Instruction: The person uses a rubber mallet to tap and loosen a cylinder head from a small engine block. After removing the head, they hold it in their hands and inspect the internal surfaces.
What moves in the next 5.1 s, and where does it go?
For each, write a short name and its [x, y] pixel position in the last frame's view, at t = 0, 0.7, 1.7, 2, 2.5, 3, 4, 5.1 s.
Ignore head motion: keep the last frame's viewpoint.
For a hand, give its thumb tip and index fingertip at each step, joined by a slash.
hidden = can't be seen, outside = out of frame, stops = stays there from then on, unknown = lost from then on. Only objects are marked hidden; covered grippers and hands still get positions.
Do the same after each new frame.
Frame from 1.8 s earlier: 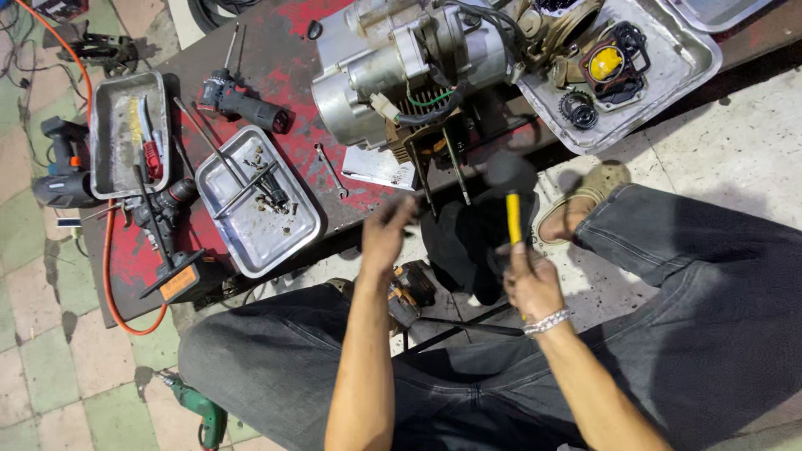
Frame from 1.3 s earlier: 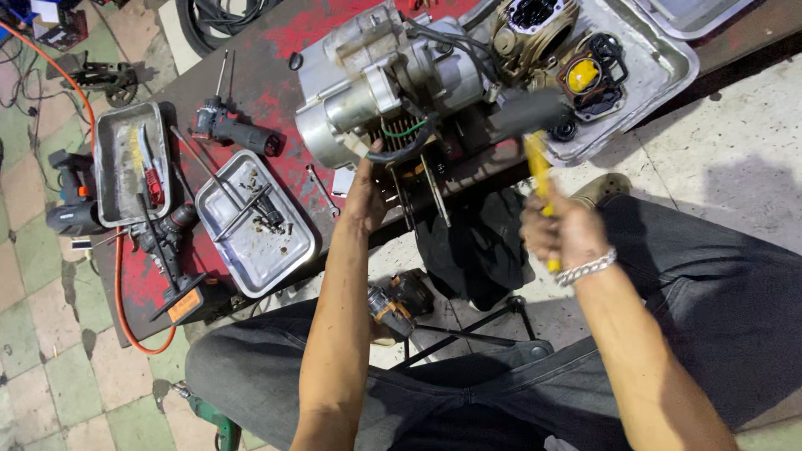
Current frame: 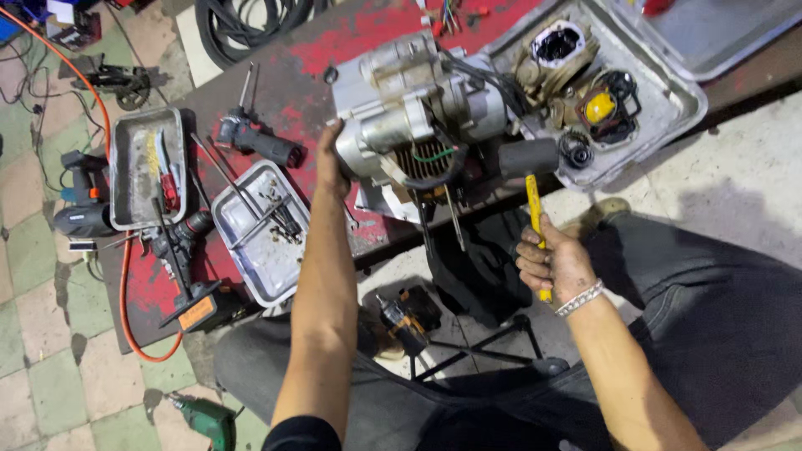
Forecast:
black rubber mallet with yellow handle: [531, 185] [636, 140] [510, 243] [368, 274] [247, 200] [266, 238] [453, 294] [514, 258]
silver engine block: [414, 110] [409, 129] [419, 124] [412, 117] [403, 83] [389, 97] [383, 112] [405, 128]
flat silver metal box: [386, 202] [386, 202] [386, 202] [386, 202] [386, 202] [386, 202] [386, 202] [404, 226]
left hand: [337, 122]/[354, 121] [347, 139]/[359, 132] [359, 136]/[367, 130] [375, 134]/[364, 129] [409, 107]/[404, 100] [404, 113]/[406, 95] [399, 122]/[394, 109] [405, 236]/[378, 187]
right hand: [539, 217]/[536, 245] [647, 182]/[625, 210] [567, 273]/[579, 298] [465, 284]/[483, 265] [333, 202]/[366, 183] [386, 212]/[403, 197] [558, 312]/[607, 335] [532, 285]/[539, 285]

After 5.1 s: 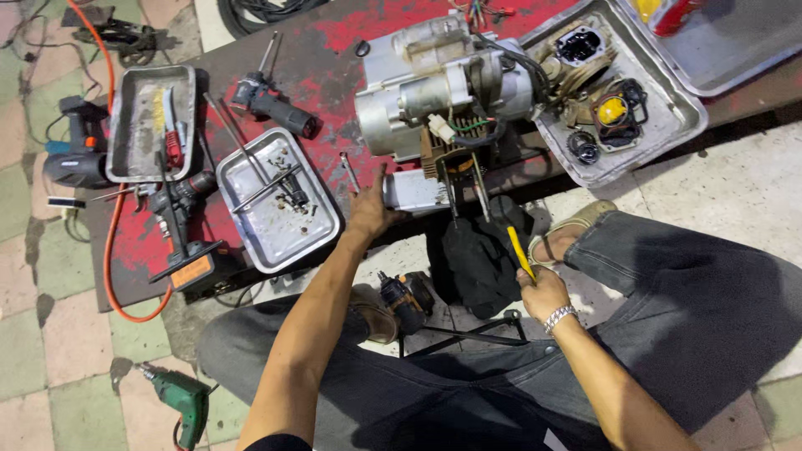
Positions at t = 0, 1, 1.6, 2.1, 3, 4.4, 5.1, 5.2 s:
black rubber mallet with yellow handle: [513, 234] [429, 251] [391, 204] [373, 181] stops
brown finned cylinder head: [454, 148] [454, 148] [454, 148] [449, 124] [448, 146] [455, 145] [460, 194] [460, 202]
flat silver metal box: [415, 190] [332, 89] [340, 80] stops
left hand: [402, 216]/[382, 165] [357, 117]/[315, 118] [377, 168]/[358, 162] [421, 119]/[427, 128] [422, 121]/[444, 120] [438, 134]/[436, 128] [441, 162]/[432, 147] [442, 169]/[434, 150]
right hand: [520, 271]/[526, 273] [458, 289]/[465, 280] [416, 263]/[426, 242] [471, 105]/[472, 116] [464, 114]/[484, 141] [479, 126]/[466, 127] [478, 157]/[470, 158] [480, 164]/[473, 166]

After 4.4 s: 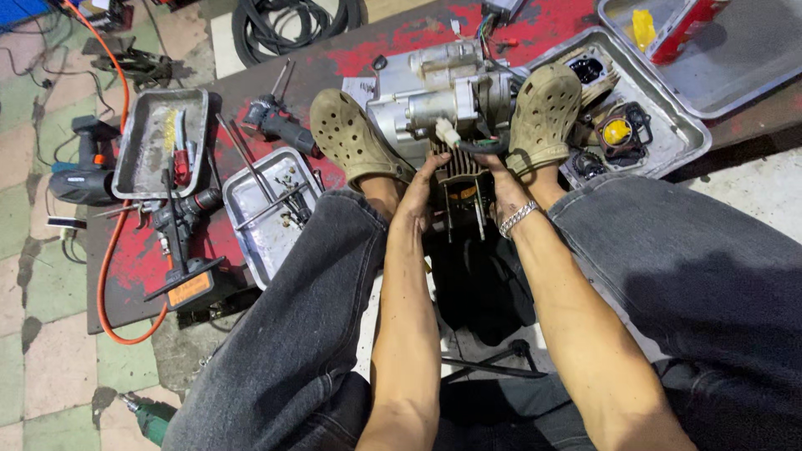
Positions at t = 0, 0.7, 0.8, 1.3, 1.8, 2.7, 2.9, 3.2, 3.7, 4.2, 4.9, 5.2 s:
brown finned cylinder head: [460, 167] [464, 200] [463, 204] [462, 261] [464, 310] [440, 301] [430, 303] [465, 313] [478, 309] [476, 303] [469, 295] [474, 301]
left hand: [444, 160]/[442, 159] [446, 185]/[437, 175] [447, 191]/[440, 178] [443, 247]/[453, 240] [439, 301]/[445, 271] [419, 302]/[427, 290] [403, 293]/[402, 282] [427, 273]/[463, 305] [442, 273]/[472, 314] [443, 271]/[466, 307] [454, 294]/[441, 295] [462, 334]/[431, 272]
right hand: [483, 157]/[470, 159] [482, 181]/[474, 186] [484, 188]/[477, 193] [484, 240]/[468, 247] [483, 290]/[458, 290] [474, 292]/[447, 293] [463, 281]/[438, 292] [475, 263]/[467, 303] [490, 261]/[479, 317] [495, 259]/[477, 316] [492, 296]/[472, 303] [493, 341]/[477, 280]

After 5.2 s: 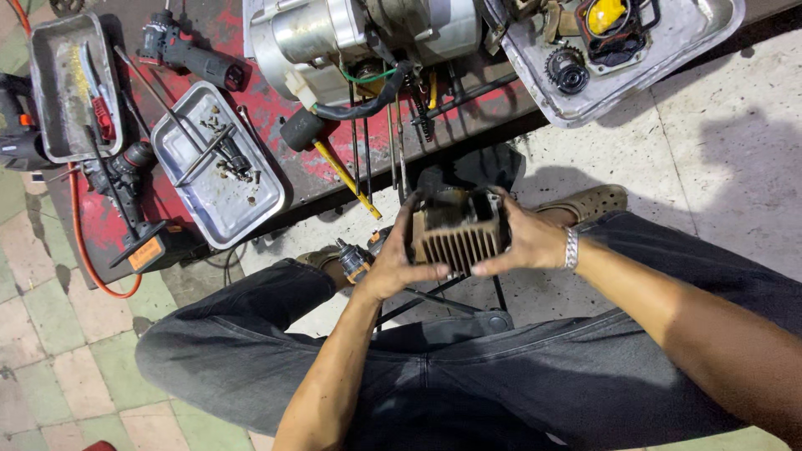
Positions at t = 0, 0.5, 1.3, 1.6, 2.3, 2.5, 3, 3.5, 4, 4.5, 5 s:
brown finned cylinder head: [460, 233] [452, 255] [450, 261] [450, 263] [443, 269] [445, 270] [443, 269] [449, 265] [461, 249] [452, 259] [448, 263]
left hand: [445, 275]/[415, 197] [442, 305]/[416, 212] [437, 305]/[410, 220] [434, 306]/[410, 223] [426, 317]/[405, 228] [426, 318]/[406, 229] [428, 317]/[405, 228] [433, 313]/[407, 223] [435, 276]/[435, 228] [438, 310]/[409, 219] [434, 308]/[407, 220]
right hand: [481, 278]/[471, 197] [479, 300]/[466, 201] [476, 302]/[457, 212] [476, 303]/[456, 214] [477, 315]/[445, 238] [480, 316]/[450, 235] [474, 316]/[449, 221] [475, 312]/[470, 205] [480, 263]/[472, 221] [479, 309]/[467, 209] [476, 308]/[454, 208]

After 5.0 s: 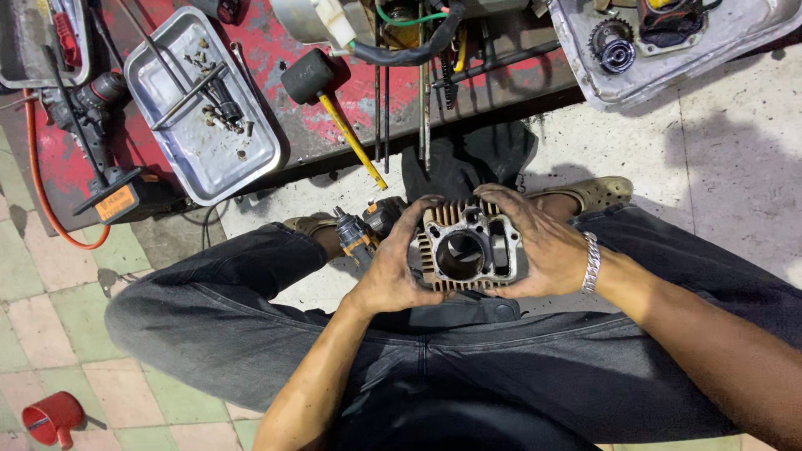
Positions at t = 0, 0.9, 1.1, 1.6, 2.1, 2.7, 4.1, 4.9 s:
brown finned cylinder head: [469, 248] [467, 249] [466, 249] [472, 242] [487, 231] [471, 237] [466, 226] [468, 217]
left hand: [448, 295]/[427, 198] [444, 294]/[428, 203] [443, 294]/[428, 204] [455, 294]/[424, 198] [460, 259]/[449, 209] [422, 219]/[442, 216] [420, 205]/[448, 202] [430, 219]/[427, 213]
right hand: [494, 297]/[483, 190] [496, 296]/[482, 192] [494, 296]/[482, 192] [498, 291]/[488, 190] [512, 223]/[502, 206] [505, 192]/[481, 215] [500, 195]/[486, 218] [489, 201]/[471, 203]

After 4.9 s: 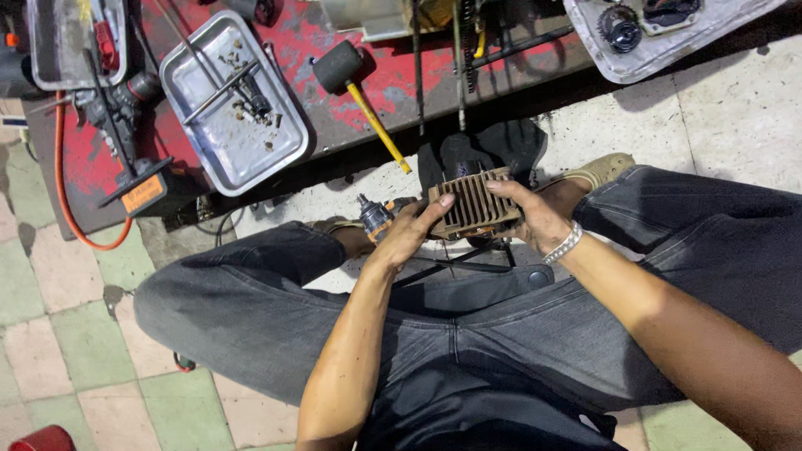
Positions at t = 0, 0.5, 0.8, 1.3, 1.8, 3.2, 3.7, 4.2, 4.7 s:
brown finned cylinder head: [475, 203] [514, 182] [515, 180] [518, 177] [505, 179] [464, 188] [472, 191] [465, 191] [461, 194]
left hand: [442, 200]/[434, 204] [421, 86]/[442, 88] [438, 82]/[457, 84] [441, 126]/[458, 132] [369, 176]/[374, 173] [436, 204]/[426, 193] [306, 157]/[295, 155] [440, 228]/[431, 217] [457, 231]/[445, 222]
right hand: [495, 185]/[476, 193] [550, 169]/[526, 171] [555, 167]/[521, 167] [558, 164]/[525, 165] [542, 164]/[515, 161] [495, 178]/[471, 183] [508, 173]/[475, 175] [504, 175]/[469, 177] [500, 176]/[470, 188]

